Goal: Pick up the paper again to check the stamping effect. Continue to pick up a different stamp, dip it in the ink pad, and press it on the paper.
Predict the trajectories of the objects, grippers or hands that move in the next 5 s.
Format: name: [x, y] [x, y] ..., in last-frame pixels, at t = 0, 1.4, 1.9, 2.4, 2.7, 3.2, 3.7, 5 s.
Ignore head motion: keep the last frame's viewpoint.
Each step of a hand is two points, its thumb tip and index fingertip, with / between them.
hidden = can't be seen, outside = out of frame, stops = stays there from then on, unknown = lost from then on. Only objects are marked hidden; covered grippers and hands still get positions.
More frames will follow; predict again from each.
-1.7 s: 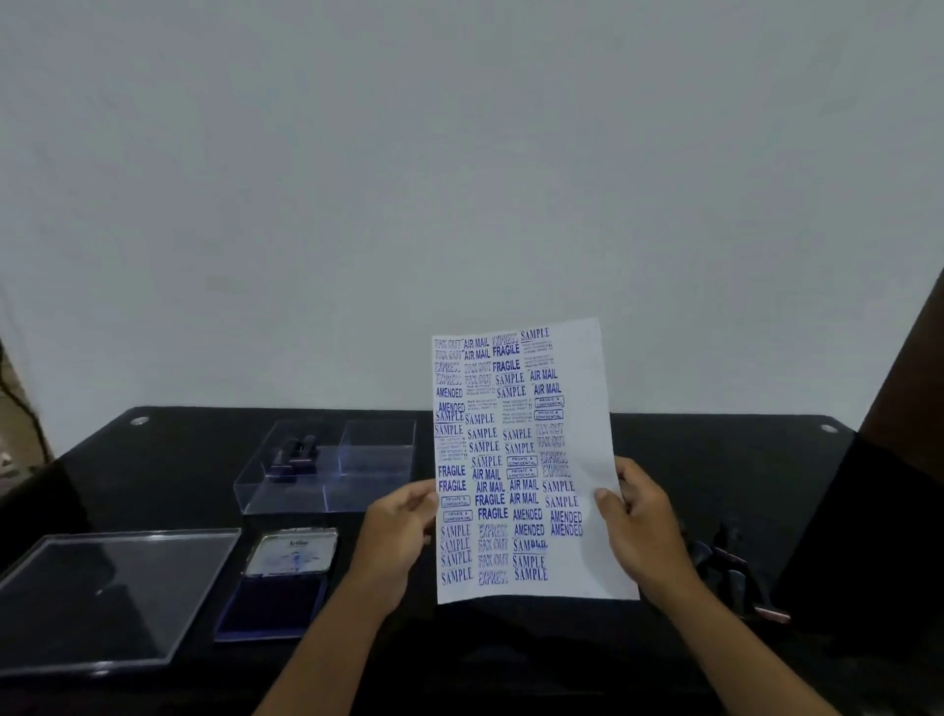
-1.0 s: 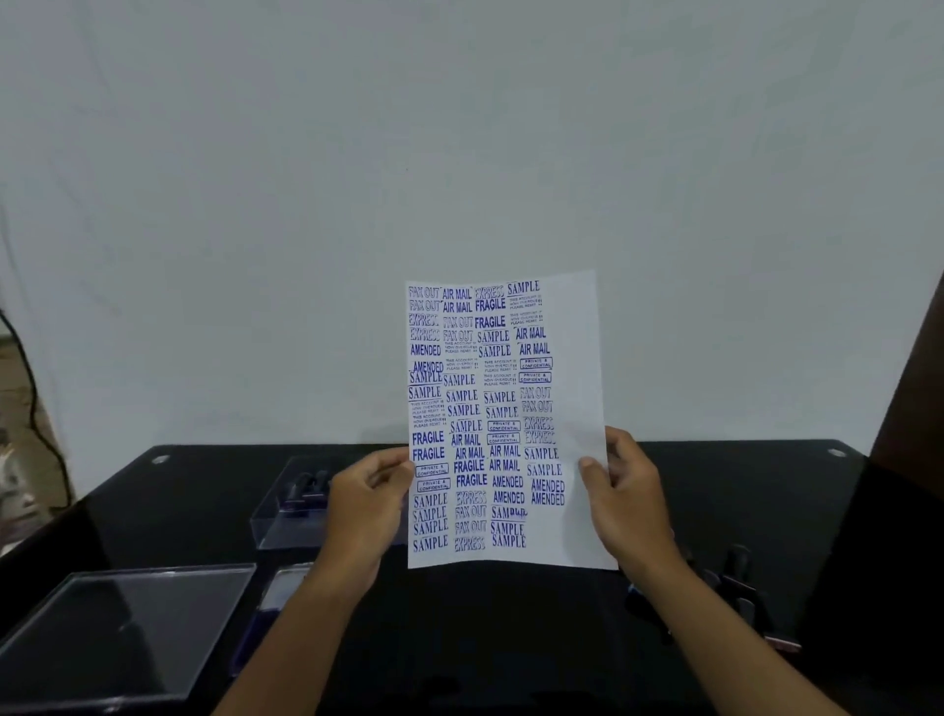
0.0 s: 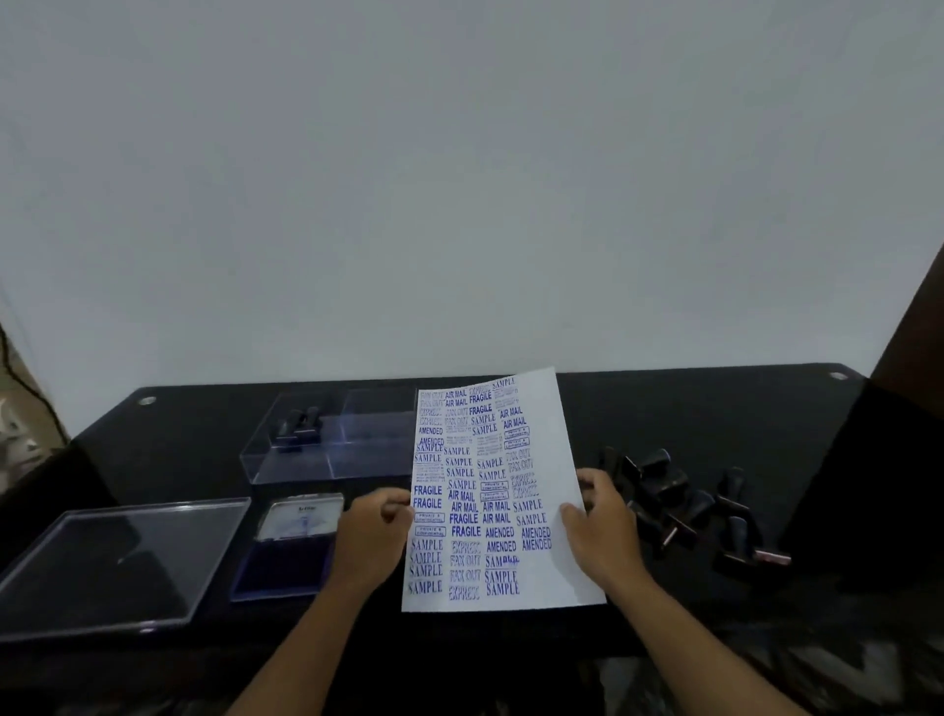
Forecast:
white paper sheet with blue stamp marks: [494, 492] [495, 513] stops
black stamp with blue top: [308, 427] [308, 427] [308, 427] [308, 409] [308, 398] [305, 447] [279, 546] [322, 525]
left hand: [406, 508]/[417, 500] [366, 480]/[377, 479] [283, 419]/[287, 408] [279, 416]/[284, 403] [279, 418]/[287, 408] [262, 455]/[267, 448] [246, 607]/[270, 537] [277, 604]/[288, 536]
right hand: [570, 507]/[565, 480] [380, 467]/[391, 447] [310, 399]/[314, 407] [307, 411]/[311, 405] [302, 398]/[307, 386] [296, 447]/[293, 432] [278, 546]/[277, 547] [314, 523]/[302, 495]

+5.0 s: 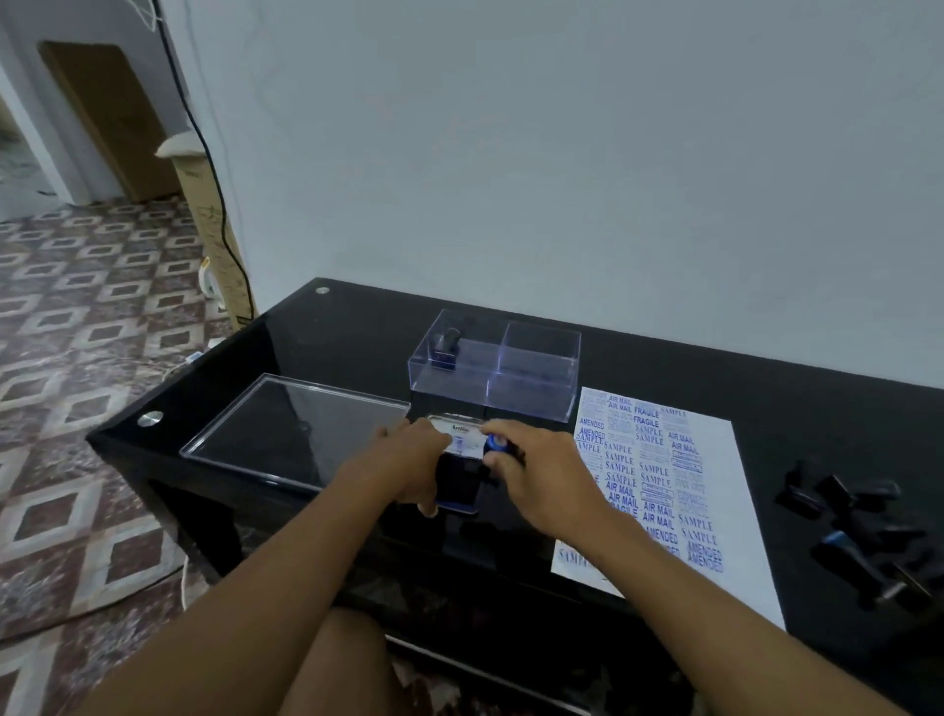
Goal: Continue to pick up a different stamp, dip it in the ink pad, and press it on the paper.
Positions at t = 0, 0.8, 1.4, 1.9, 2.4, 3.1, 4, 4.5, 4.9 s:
black stamp with blue top: [491, 455] [730, 560] [719, 560] [712, 569] [716, 561] [653, 506] [443, 470] [447, 456] [584, 505]
left hand: [432, 512]/[445, 451] [608, 568]/[605, 492] [606, 567]/[605, 492] [610, 565]/[609, 490] [611, 564]/[610, 489] [570, 537]/[576, 474] [408, 507]/[429, 468] [409, 505]/[432, 459] [526, 510]/[531, 455]
right hand: [488, 451]/[478, 420] [741, 558]/[725, 552] [727, 557]/[711, 547] [729, 573]/[733, 578] [726, 556]/[733, 568] [655, 494]/[653, 501] [446, 470]/[435, 458] [447, 456]/[437, 454] [586, 503]/[571, 483]

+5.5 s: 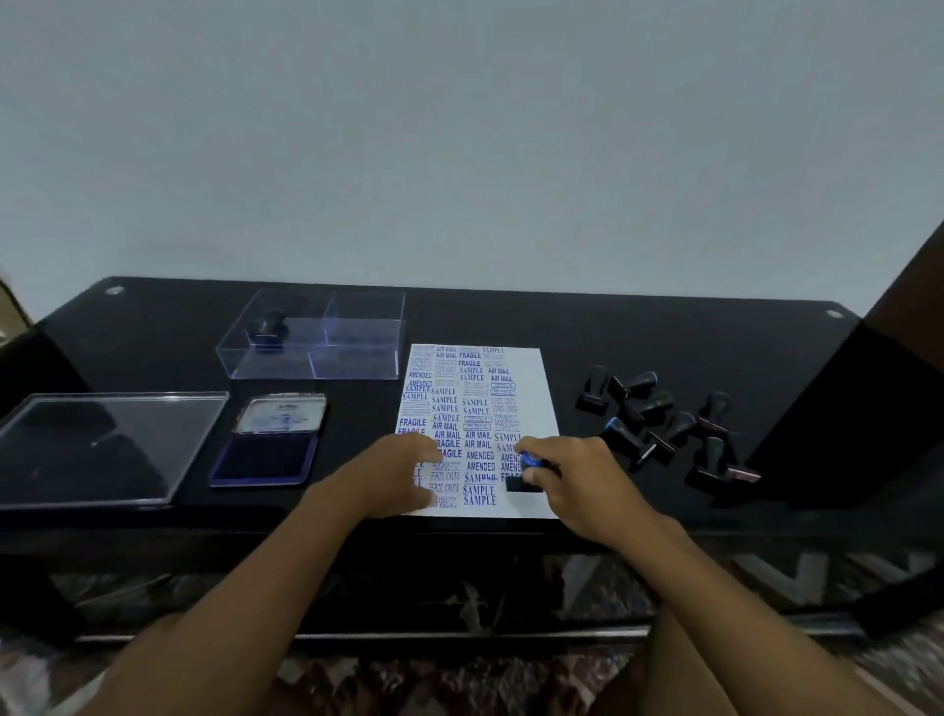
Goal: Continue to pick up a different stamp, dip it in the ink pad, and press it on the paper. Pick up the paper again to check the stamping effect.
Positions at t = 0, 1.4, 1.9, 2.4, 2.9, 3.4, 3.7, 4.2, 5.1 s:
white paper sheet with blue stamp marks: [476, 422] [476, 422] [476, 422] [476, 422] [476, 422] [476, 422] [478, 424] [478, 427] [500, 364]
black stamp with blue top: [525, 472] [522, 459] [588, 432] [803, 445] [781, 450] [769, 465] stops
left hand: [435, 494]/[442, 450] [437, 489]/[443, 451] [500, 443]/[499, 421] [706, 443]/[703, 423] [700, 447]/[701, 423] [527, 418]/[528, 395] [402, 471]/[408, 435] [399, 474]/[404, 439] [418, 395]/[441, 392]
right hand: [529, 464]/[526, 462] [523, 448]/[511, 445] [585, 420]/[591, 412] [791, 438]/[785, 426] [767, 438]/[774, 430] [587, 425]/[576, 412] [548, 453]/[557, 443] [525, 435]/[549, 440] [571, 388]/[565, 368]

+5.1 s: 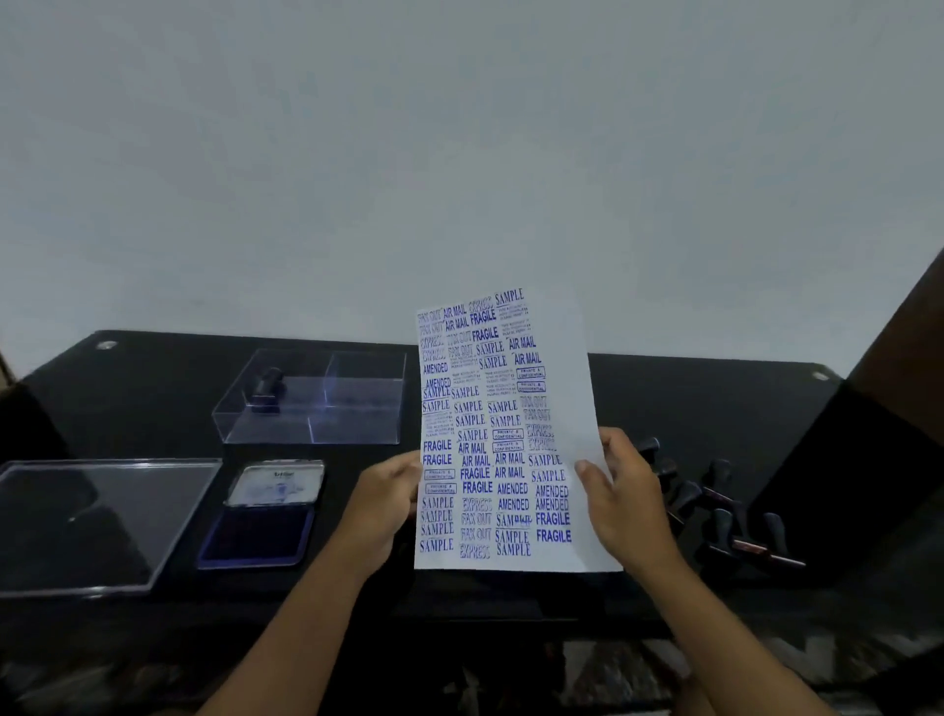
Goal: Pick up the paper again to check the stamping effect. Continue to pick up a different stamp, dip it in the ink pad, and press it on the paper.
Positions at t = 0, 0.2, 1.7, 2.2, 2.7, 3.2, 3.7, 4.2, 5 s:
white paper sheet with blue stamp marks: [506, 433] [516, 393] [488, 462] [481, 499] stops
black stamp with purple top: [267, 390] [267, 390] [267, 390] [267, 390] [267, 390] [267, 390] [266, 379] [266, 339] [247, 506]
left hand: [423, 466]/[447, 462] [422, 437]/[431, 423] [394, 481]/[403, 464] [396, 513]/[393, 492] [325, 441]/[327, 429] [242, 380]/[247, 360] [243, 386]/[249, 364] [229, 382]/[239, 366] [215, 584]/[244, 504]
right hand: [581, 462]/[575, 442] [590, 430]/[588, 410] [556, 482]/[558, 466] [543, 516]/[559, 503] [400, 434]/[409, 411] [280, 353]/[276, 358] [264, 369]/[277, 369] [265, 335]/[266, 319] [247, 509]/[240, 506]

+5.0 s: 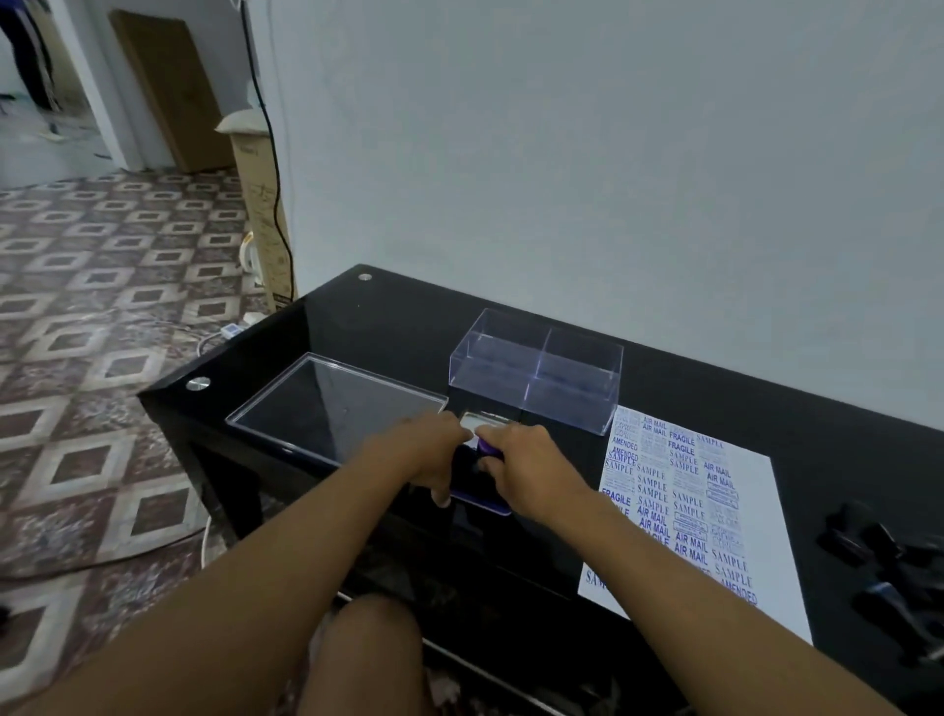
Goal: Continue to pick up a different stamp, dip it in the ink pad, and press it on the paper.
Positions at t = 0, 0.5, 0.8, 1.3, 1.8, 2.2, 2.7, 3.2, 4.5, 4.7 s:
black stamp with purple top: [482, 452] [480, 449] [478, 468] [543, 464] [790, 621] [784, 641] [769, 642] [764, 636] [620, 510] [524, 473]
left hand: [441, 506]/[467, 446] [440, 503]/[463, 449] [441, 503]/[462, 455] [440, 501]/[468, 434] [659, 589]/[668, 530] [658, 609]/[670, 548] [659, 609]/[672, 548] [657, 608]/[672, 548] [522, 525]/[539, 452] [461, 505]/[489, 432]
right hand: [483, 455]/[475, 449] [489, 445]/[484, 450] [482, 476]/[474, 461] [542, 454]/[532, 418] [794, 604]/[788, 603] [780, 626]/[784, 633] [765, 628]/[764, 616] [768, 623]/[767, 627] [612, 499]/[604, 468] [514, 468]/[513, 462]

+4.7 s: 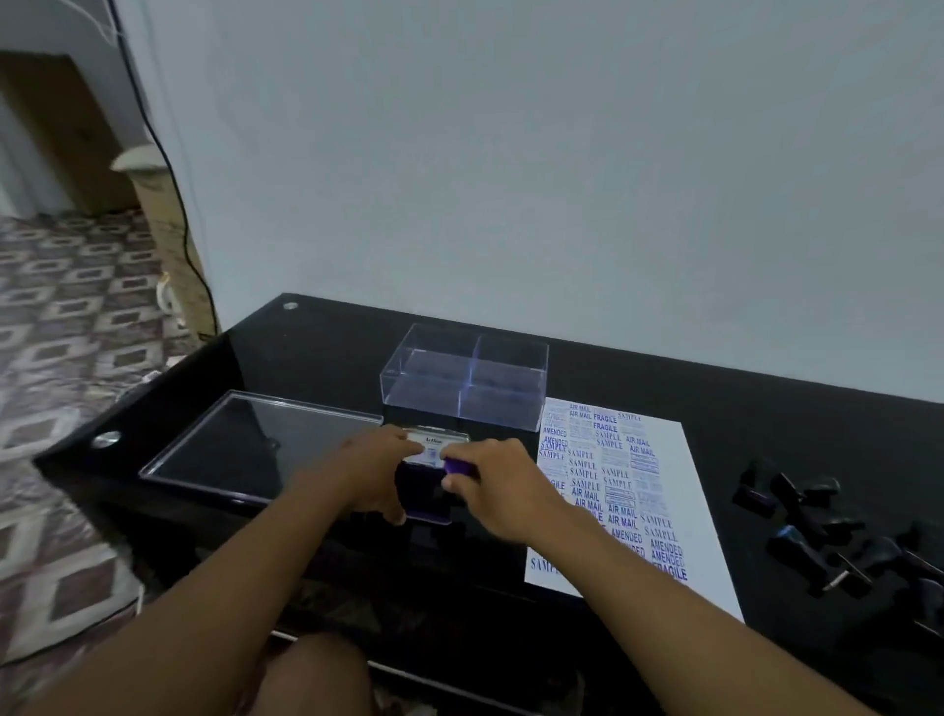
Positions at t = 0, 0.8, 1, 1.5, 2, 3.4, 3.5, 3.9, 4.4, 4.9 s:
black stamp with purple top: [454, 478] [407, 458] [407, 468] [504, 439] [683, 420] [663, 404] [662, 404] [667, 404] [761, 438] [778, 448]
left hand: [401, 520]/[423, 444] [391, 518]/[405, 472] [389, 523]/[405, 480] [455, 482]/[455, 428] [596, 486]/[600, 431] [587, 490]/[598, 429] [587, 491]/[598, 430] [590, 486]/[593, 436] [685, 450]/[669, 422] [706, 459]/[694, 428]
right hand: [444, 474]/[444, 469] [406, 451]/[408, 457] [405, 464]/[403, 462] [499, 433]/[492, 424] [681, 416]/[677, 410] [667, 394]/[659, 394] [666, 394]/[659, 395] [669, 391]/[662, 393] [773, 413]/[771, 432] [796, 426]/[802, 438]

